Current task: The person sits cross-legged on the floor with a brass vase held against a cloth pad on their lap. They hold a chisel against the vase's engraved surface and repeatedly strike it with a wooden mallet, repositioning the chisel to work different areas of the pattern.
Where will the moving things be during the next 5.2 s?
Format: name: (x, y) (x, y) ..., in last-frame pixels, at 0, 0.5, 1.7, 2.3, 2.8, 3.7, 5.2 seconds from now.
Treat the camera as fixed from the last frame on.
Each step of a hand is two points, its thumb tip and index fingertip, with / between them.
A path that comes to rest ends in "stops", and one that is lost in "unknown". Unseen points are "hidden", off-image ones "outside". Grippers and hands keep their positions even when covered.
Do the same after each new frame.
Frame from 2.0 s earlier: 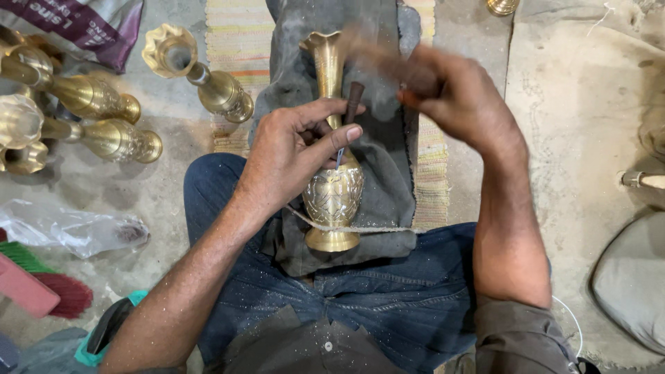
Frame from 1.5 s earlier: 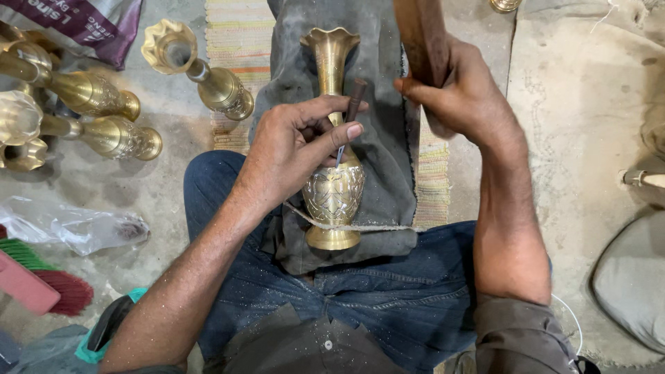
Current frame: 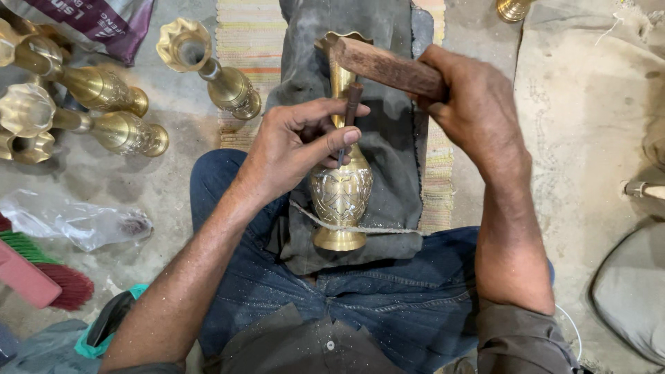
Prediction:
dark metal chisel: (349, 122) (349, 121) (346, 121) (345, 123) (346, 122) (344, 127) (302, 153)
wooden mallet stick: (405, 75) (414, 80) (448, 47) (405, 85) (424, 55) (403, 71) (385, 139)
engraved brass vase: (341, 156) (341, 156) (341, 156) (341, 156) (341, 156) (341, 156) (343, 141)
left hand: (353, 140)/(360, 110) (352, 135)/(358, 112) (350, 137)/(358, 110) (350, 137)/(361, 113) (348, 137)/(361, 112) (348, 140)/(354, 114) (313, 158)/(313, 149)
right hand: (409, 92)/(426, 72) (414, 105)/(430, 85) (415, 86)/(433, 71) (408, 103)/(420, 85) (409, 102)/(418, 78) (408, 92)/(422, 70) (365, 175)/(384, 146)

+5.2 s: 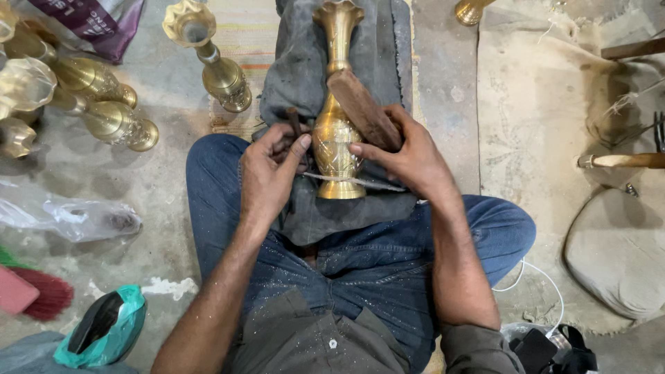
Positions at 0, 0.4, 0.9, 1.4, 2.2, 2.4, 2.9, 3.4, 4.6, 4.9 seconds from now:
dark metal chisel: (297, 133) (297, 134) (294, 96) (318, 106) (327, 97) (334, 97) stops
wooden mallet stick: (372, 117) (375, 122) (398, 72) (376, 54) (359, 60) (364, 30) (397, 4) (369, 22) (361, 22) (356, 54)
left hand: (307, 136)/(307, 130) (309, 144)/(302, 130) (305, 108)/(300, 89) (331, 115)/(323, 98) (342, 110)/(329, 101) (347, 107)/(330, 96) (343, 104)/(328, 94) stops
right hand: (357, 149)/(370, 126) (361, 147)/(367, 141) (382, 110)/(401, 97) (395, 83)/(399, 41) (384, 79)/(381, 43) (387, 39)/(389, 17) (370, 21)/outside (381, 43)/(387, 13) (375, 53)/(383, 30) (374, 59)/(383, 34)

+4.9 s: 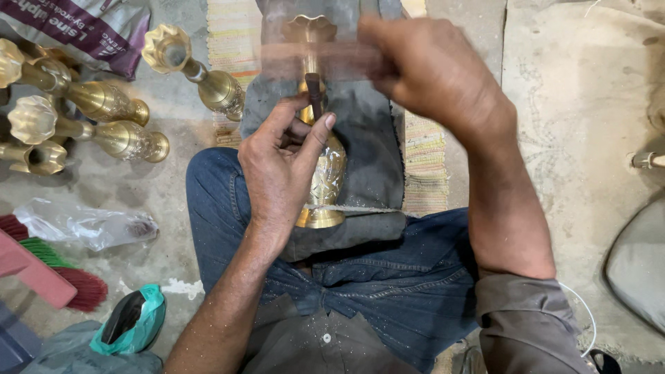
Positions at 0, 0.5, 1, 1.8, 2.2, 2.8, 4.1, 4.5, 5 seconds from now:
dark metal chisel: (317, 109) (318, 110) (317, 110) (318, 112) (317, 113) (319, 116) (335, 123) stops
wooden mallet stick: (343, 60) (353, 55) (371, 27) (361, 25) (392, 29) (390, 34) (441, 47) (401, 64) (402, 57)
left hand: (330, 122)/(314, 103) (331, 122)/(316, 103) (329, 125)/(315, 102) (330, 125)/(316, 108) (329, 128)/(313, 101) (329, 131)/(313, 102) (336, 145)/(334, 120) (338, 149)/(339, 122) (338, 143)/(339, 116)
right hand: (364, 64)/(371, 36) (378, 63)/(378, 35) (382, 71)/(382, 42) (376, 50)/(386, 30) (362, 48)/(390, 42) (380, 65)/(384, 28) (405, 81)/(434, 76) (400, 95)/(414, 76) (395, 97)/(407, 65)

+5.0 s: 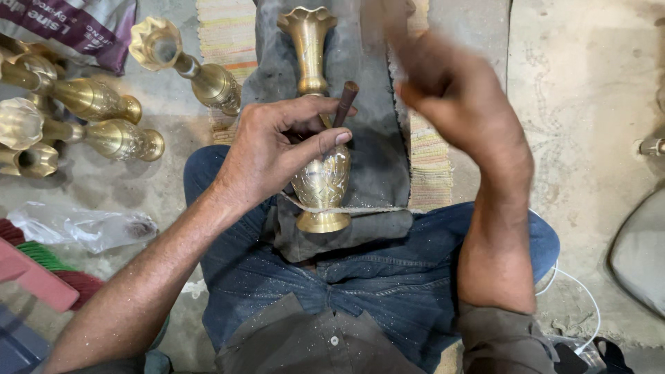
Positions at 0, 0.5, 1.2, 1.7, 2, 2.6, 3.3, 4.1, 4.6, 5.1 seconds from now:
dark metal chisel: (340, 118) (340, 118) (338, 116) (339, 119) (336, 115) (338, 117) (337, 114) (339, 113) (331, 108) (331, 107)
wooden mallet stick: (407, 47) (391, 77) (416, 44) (388, 78) (413, 45) (388, 79) (436, 40) (398, 53) (399, 47) (418, 36)
left hand: (341, 140)/(341, 111) (343, 138)/(340, 121) (341, 134)/(342, 103) (341, 140)/(337, 128) (339, 137)/(342, 108) (342, 136)/(345, 113) (339, 133)/(345, 105) (340, 135)/(349, 104) (336, 129)/(340, 99) (337, 125)/(342, 96)
right hand: (400, 89)/(412, 56) (406, 88)/(423, 76) (399, 73)/(420, 43) (401, 90)/(413, 69) (410, 83)/(424, 58) (408, 94)/(415, 67) (403, 84)/(422, 74) (404, 91)/(419, 70) (398, 78)/(413, 47) (407, 76)/(422, 60)

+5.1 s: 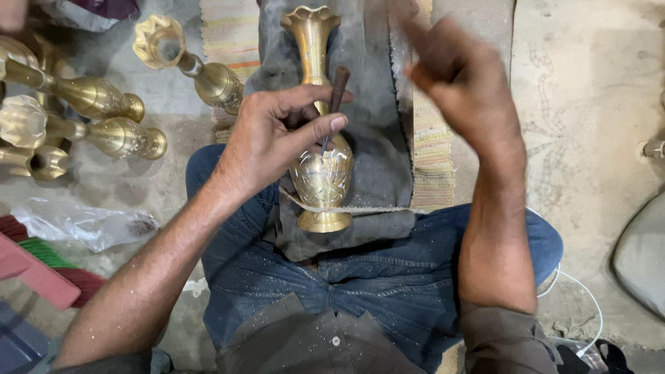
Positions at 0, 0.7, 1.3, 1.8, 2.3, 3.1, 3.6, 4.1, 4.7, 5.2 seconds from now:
wooden mallet stick: (421, 36) (439, 50) (420, 50) (424, 53) (391, 67) (390, 65) (438, 34) (422, 44) (392, 68) (390, 67)
right hand: (410, 76)/(425, 60) (402, 79)/(422, 73) (400, 86)/(413, 70) (393, 87)/(412, 67) (397, 89)/(417, 73) (397, 87)/(419, 78) (400, 62)/(428, 57) (400, 90)/(420, 76) (406, 90)/(414, 76) (403, 82)/(415, 74)

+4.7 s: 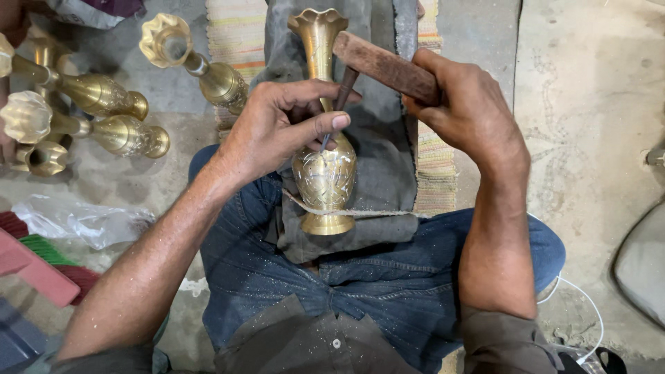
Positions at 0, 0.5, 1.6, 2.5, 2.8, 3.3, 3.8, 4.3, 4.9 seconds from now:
dark metal chisel: (339, 105) (338, 106) (335, 107) (343, 104) (342, 103) (346, 99) (276, 79) (355, 134) (354, 143)
wooden mallet stick: (397, 72) (396, 70) (391, 68) (435, 37) (434, 51) (402, 62) (364, 133) (389, 107) (422, 110)
left hand: (344, 122)/(355, 96) (342, 123)/(353, 95) (334, 122)/(352, 100) (346, 120)/(353, 92) (346, 119)/(356, 96) (347, 115)/(353, 91) (279, 85)/(278, 56) (349, 158)/(355, 131) (352, 168)/(357, 138)
right hand: (410, 94)/(419, 80) (408, 86)/(420, 78) (402, 92)/(418, 71) (411, 65)/(431, 55) (404, 87)/(425, 80) (410, 86)/(423, 68) (344, 180)/(366, 134) (375, 150)/(398, 111) (424, 122)/(437, 93)

